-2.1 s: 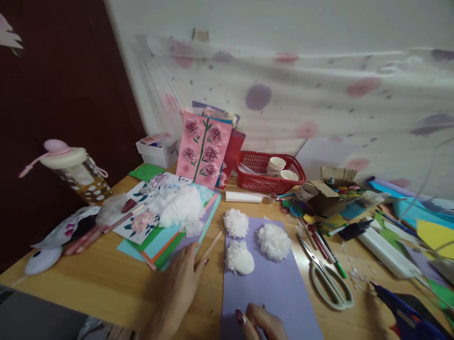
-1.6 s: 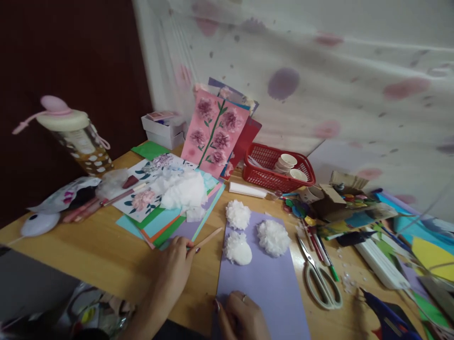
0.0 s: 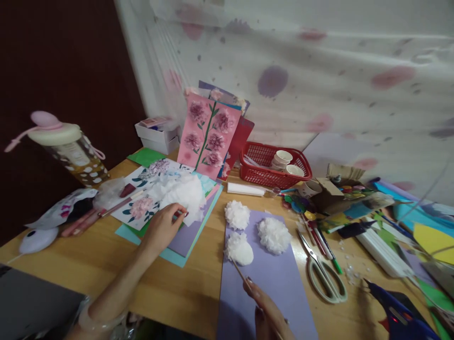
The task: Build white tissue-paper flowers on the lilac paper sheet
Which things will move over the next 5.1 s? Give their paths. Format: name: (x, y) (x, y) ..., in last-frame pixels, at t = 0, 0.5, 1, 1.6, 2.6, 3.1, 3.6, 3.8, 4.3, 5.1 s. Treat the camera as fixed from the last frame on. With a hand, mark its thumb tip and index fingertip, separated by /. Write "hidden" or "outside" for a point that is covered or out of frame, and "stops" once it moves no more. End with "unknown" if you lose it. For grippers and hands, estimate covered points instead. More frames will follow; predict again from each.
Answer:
wooden pencil: (234, 301) (261, 291) (258, 293) (267, 300) (276, 301) (272, 299) (272, 299) (272, 301) (289, 302) (288, 299)
small white tissue piece: hidden hidden hidden (181, 221) (236, 287) (234, 287) (238, 289) (238, 276) (240, 284) (244, 290)
left hand: (184, 214)/(185, 215) (174, 220)/(177, 204) (175, 221)/(177, 224) (181, 216)/(182, 219) (234, 277)/(239, 256) (235, 282)/(242, 262) (239, 289)/(242, 262) (234, 277)/(235, 254) (239, 283)/(237, 254) (251, 290)/(243, 254)

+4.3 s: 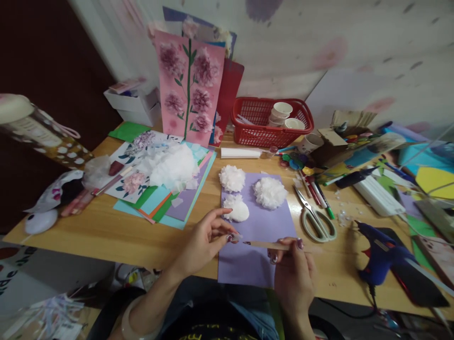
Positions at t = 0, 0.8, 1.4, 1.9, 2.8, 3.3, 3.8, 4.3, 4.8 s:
small white tissue piece: (236, 237) (240, 241) (234, 241) (228, 219) stops
left hand: (234, 237)/(232, 213) (245, 240)/(238, 212) (240, 240)/(232, 217) (226, 222)/(221, 205) (226, 220)/(224, 205) (220, 221)/(216, 205) (181, 191)/(181, 188) (189, 188)/(189, 190) (192, 180)/(196, 176)

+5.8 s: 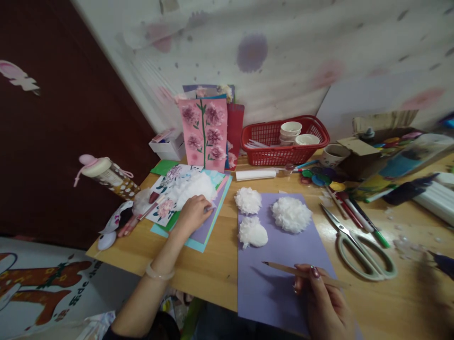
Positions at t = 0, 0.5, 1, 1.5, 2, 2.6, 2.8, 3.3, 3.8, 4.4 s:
wooden pencil: (305, 274) (296, 267) (309, 277) (308, 277) (313, 278) (313, 281) (314, 281) (316, 280) stops
small white tissue piece: (213, 207) (241, 242) (262, 260) (264, 266) (264, 269) (264, 269) (263, 268) (262, 271) (249, 244) (247, 241)
left hand: (211, 209)/(214, 210) (241, 242)/(239, 234) (261, 261)/(261, 258) (264, 264)/(268, 264) (265, 271)/(265, 267) (269, 267)/(267, 263) (268, 263)/(266, 260) (263, 272)/(258, 260) (246, 249)/(246, 244) (245, 247)/(243, 239)
right hand: (310, 271)/(296, 268) (312, 271)/(296, 266) (319, 273)/(302, 270) (319, 274)/(302, 272) (329, 276)/(309, 272) (326, 277)/(307, 275) (326, 277)/(307, 275) (330, 277)/(309, 275) (332, 277)/(311, 275) (333, 278)/(313, 277)

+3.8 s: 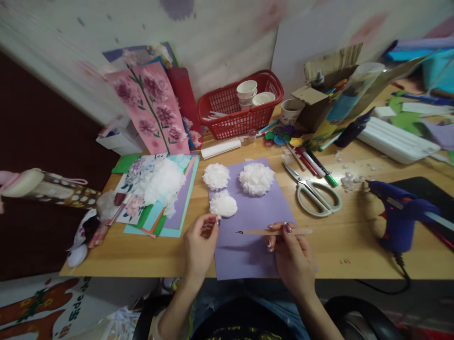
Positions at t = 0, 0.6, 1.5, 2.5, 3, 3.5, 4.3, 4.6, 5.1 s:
wooden pencil: (275, 231) (275, 233) (273, 232) (269, 230) (267, 229) (262, 239) (254, 258) (240, 242) (236, 241)
small white tissue piece: (219, 217) (217, 215) (217, 214) hidden hidden hidden (227, 222) (223, 220) (220, 217)
left hand: (216, 223)/(217, 218) (217, 221)/(214, 215) (217, 220)/(215, 216) (163, 214)/(163, 215) (160, 217)/(156, 211) (163, 212)/(161, 206) (215, 222)/(216, 213) (214, 227)/(210, 219) (213, 230)/(210, 215)

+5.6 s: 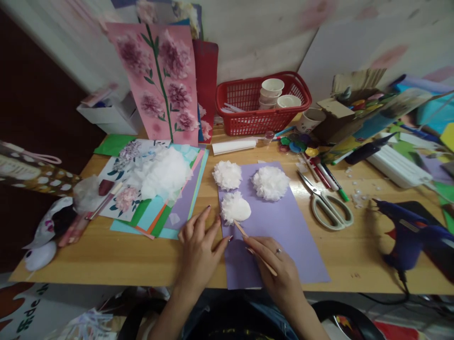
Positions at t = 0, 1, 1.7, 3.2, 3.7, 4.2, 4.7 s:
wooden pencil: (255, 248) (288, 238) (285, 238) (290, 251) (292, 251) (290, 252) (298, 250)
small white tissue piece: hidden hidden hidden (246, 238) (250, 251) stops
left hand: (224, 235)/(222, 220) (188, 226)/(198, 221) (165, 204)/(165, 205) (243, 240)/(239, 221) (248, 248)/(240, 226) (244, 248)/(243, 229) (246, 251)/(238, 227)
right hand: (256, 252)/(243, 240) (289, 237)/(275, 233) (289, 235)/(276, 233) (301, 245)/(283, 248) (307, 244)/(285, 247) (303, 243)/(283, 250) (311, 243)/(291, 246)

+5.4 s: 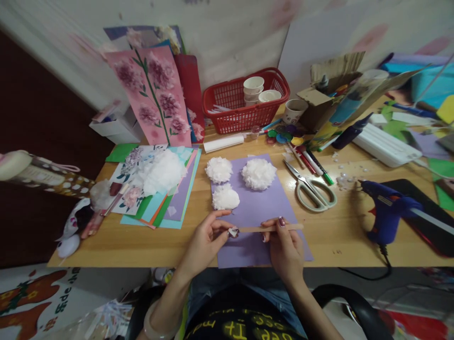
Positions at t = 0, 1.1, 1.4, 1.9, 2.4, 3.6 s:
wooden pencil: (269, 229) (269, 223) (257, 218) (254, 221) (246, 221) (237, 223)
small white tissue piece: (233, 231) (223, 209) (223, 208) (224, 208) (223, 207) (217, 206)
left hand: (232, 231)/(230, 213) (220, 209)/(210, 193) (219, 206)/(209, 192) (218, 205)/(209, 194) (218, 207)/(210, 196) (213, 216)/(214, 204)
right hand: (279, 220)/(263, 227) (279, 217)/(261, 222) (259, 217)/(247, 221) (255, 221)/(244, 219) (244, 223)/(234, 217) (238, 225)/(226, 219)

